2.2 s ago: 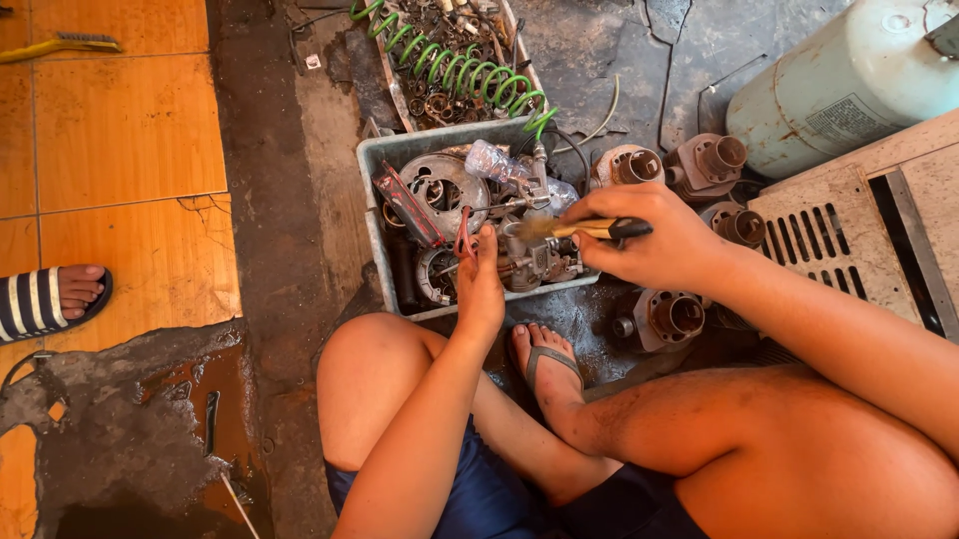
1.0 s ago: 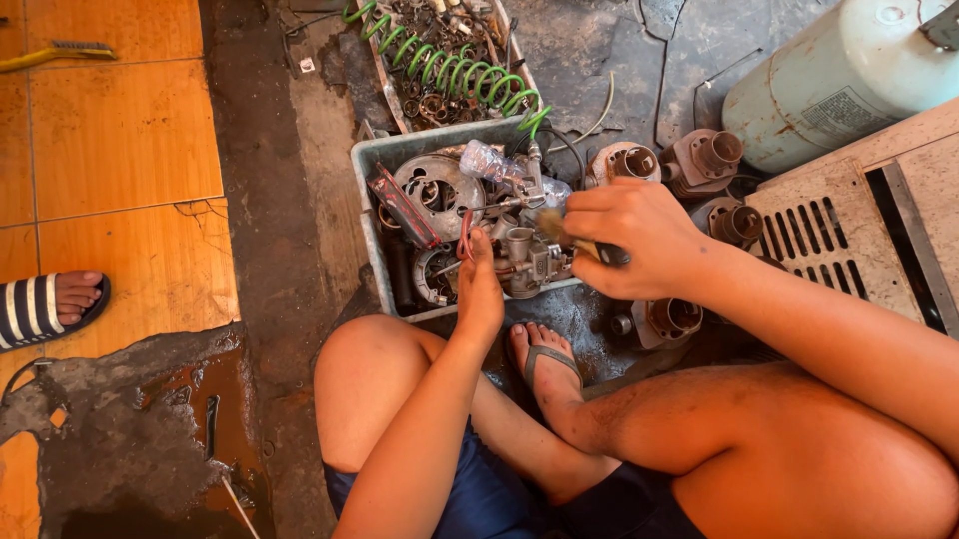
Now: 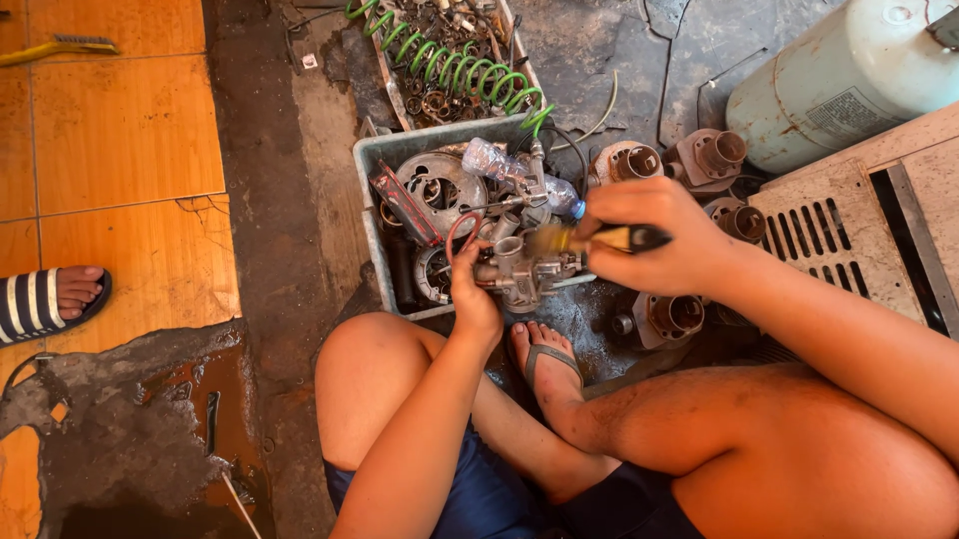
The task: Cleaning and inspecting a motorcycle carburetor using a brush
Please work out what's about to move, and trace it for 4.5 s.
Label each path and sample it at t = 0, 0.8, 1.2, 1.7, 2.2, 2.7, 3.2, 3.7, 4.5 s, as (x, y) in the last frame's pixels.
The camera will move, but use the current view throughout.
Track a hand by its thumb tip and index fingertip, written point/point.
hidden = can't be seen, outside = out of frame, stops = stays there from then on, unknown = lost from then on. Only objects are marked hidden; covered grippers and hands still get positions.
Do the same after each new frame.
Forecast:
yellow paintbrush with black handle tip: (596, 238) (589, 232) (596, 231) (596, 237) (592, 231) (582, 228) (601, 220) (603, 174) hidden
carburetor with red hose: (512, 273) (509, 270) (506, 268) (514, 270) (505, 261) (499, 273) (500, 282) (442, 230) (457, 259)
left hand: (474, 249)/(489, 248) (470, 245)/(486, 247) (477, 237)/(494, 241) (488, 236)/(502, 235) (471, 239)/(478, 254) (478, 245)/(493, 253) (486, 253)/(506, 260) (407, 221)/(404, 224) (466, 260)/(434, 245)
right hand: (588, 246)/(590, 254) (578, 221)/(580, 238) (589, 227)/(583, 237) (585, 236)/(584, 241) (581, 227)/(575, 233) (570, 227)/(562, 230) (597, 214)/(588, 223) (597, 172)/(591, 169) (554, 245)/(545, 231)

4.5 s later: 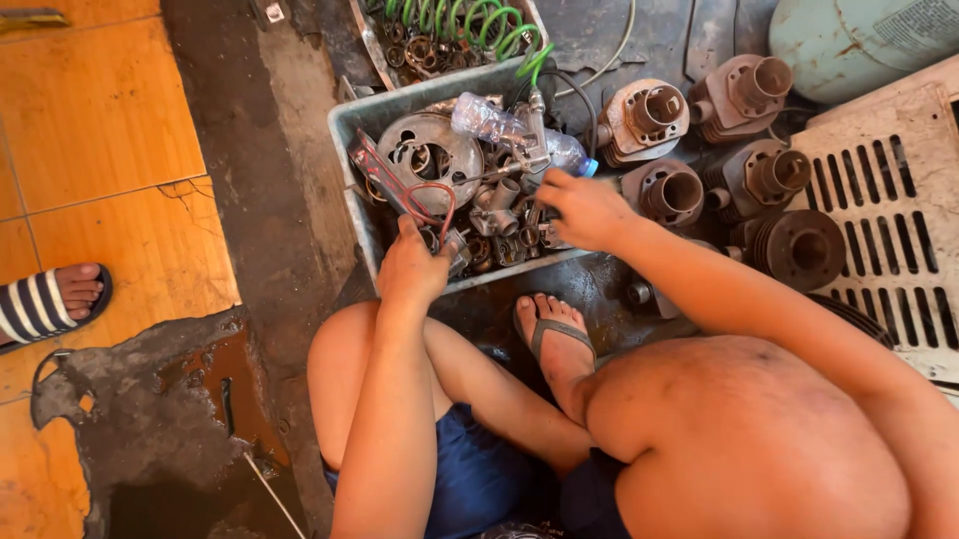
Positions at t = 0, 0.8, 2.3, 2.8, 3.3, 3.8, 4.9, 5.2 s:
yellow paintbrush with black handle tip: hidden (564, 200) (597, 217) (599, 247) (596, 256) stops
carburetor with red hose: (444, 243) (424, 244) (425, 257) stops
bare silver carburetor body: (496, 207) (523, 209) (514, 217) (539, 224) (529, 235) (514, 231) (514, 236) (510, 227)
left hand: (453, 243)/(419, 226) (451, 230)/(409, 194) (528, 254)/(468, 206) (546, 264)/(510, 209) (560, 281)/(492, 188) (545, 266)/(472, 185) (546, 266)/(482, 215) (476, 214)/(485, 213)
right hand: (554, 217)/(544, 201) (552, 207)/(558, 207) (569, 198)/(564, 208) (585, 198)/(578, 209) (579, 206)/(574, 222) (570, 216)/(568, 233) stops

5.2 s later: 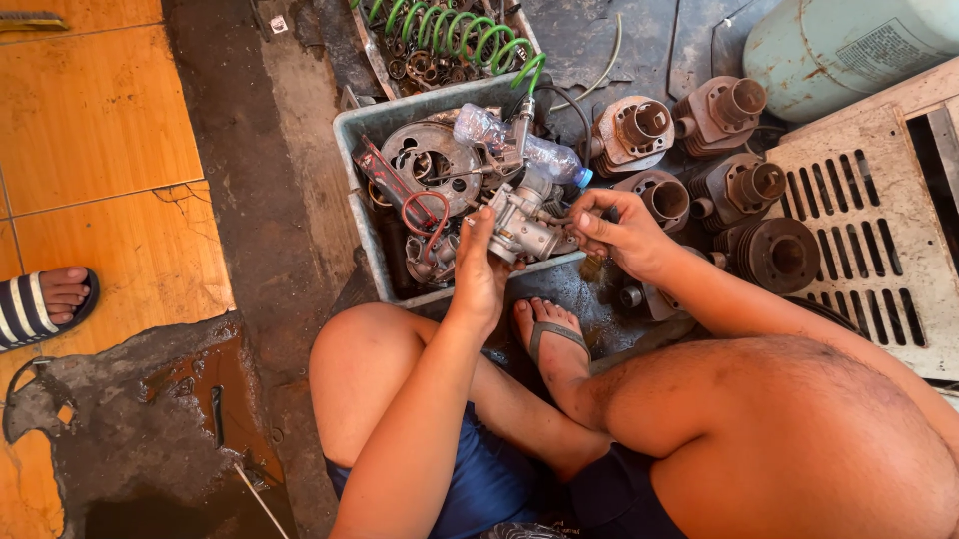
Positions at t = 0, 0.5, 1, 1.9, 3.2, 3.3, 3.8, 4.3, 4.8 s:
bare silver carburetor body: (521, 223) (500, 229) (532, 210) (542, 226) (527, 237) (528, 237) (553, 224) (547, 238) (544, 272)
left hand: (487, 211)/(493, 213) (455, 210)/(518, 223) (478, 213)/(516, 212) (500, 218)/(522, 216) (495, 223)/(556, 238) (494, 224)/(556, 238) (527, 246)/(547, 242) (536, 265)/(544, 238) (520, 311)/(555, 254)
right hand: (576, 213)/(576, 225) (570, 215)/(562, 222) (558, 224)/(557, 196) (575, 219)/(567, 177) (558, 223)/(568, 235) (557, 222)/(567, 238) (573, 212)/(565, 224) (568, 215)/(572, 231) (603, 191)/(589, 221)

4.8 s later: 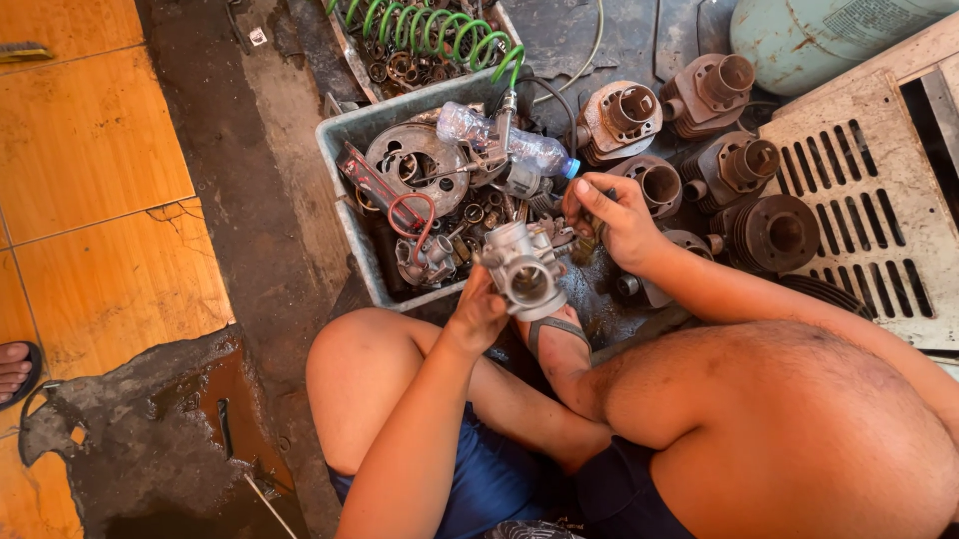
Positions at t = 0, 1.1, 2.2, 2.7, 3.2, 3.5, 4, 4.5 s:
yellow paintbrush with black handle tip: (593, 232) (592, 228) (617, 170) (586, 216) (587, 218) (593, 209) (587, 235) (589, 236)
bare silver carburetor body: (523, 266) (486, 238) (486, 227) (501, 237) (507, 243) (544, 251) (557, 244) (555, 242)
left hand: (500, 308)/(534, 248) (449, 256)/(515, 228) (460, 249)/(501, 224) (506, 275)/(480, 207) (504, 284)/(499, 219) (546, 282)/(516, 238) (558, 270)/(526, 235) (556, 265)/(524, 236)
right hand: (581, 180)/(571, 212) (574, 177)/(569, 196) (621, 128)/(601, 145) (545, 220)/(530, 204) (547, 231)/(527, 215) (569, 214)/(548, 226) (557, 224)/(550, 214) (563, 212)/(551, 212)

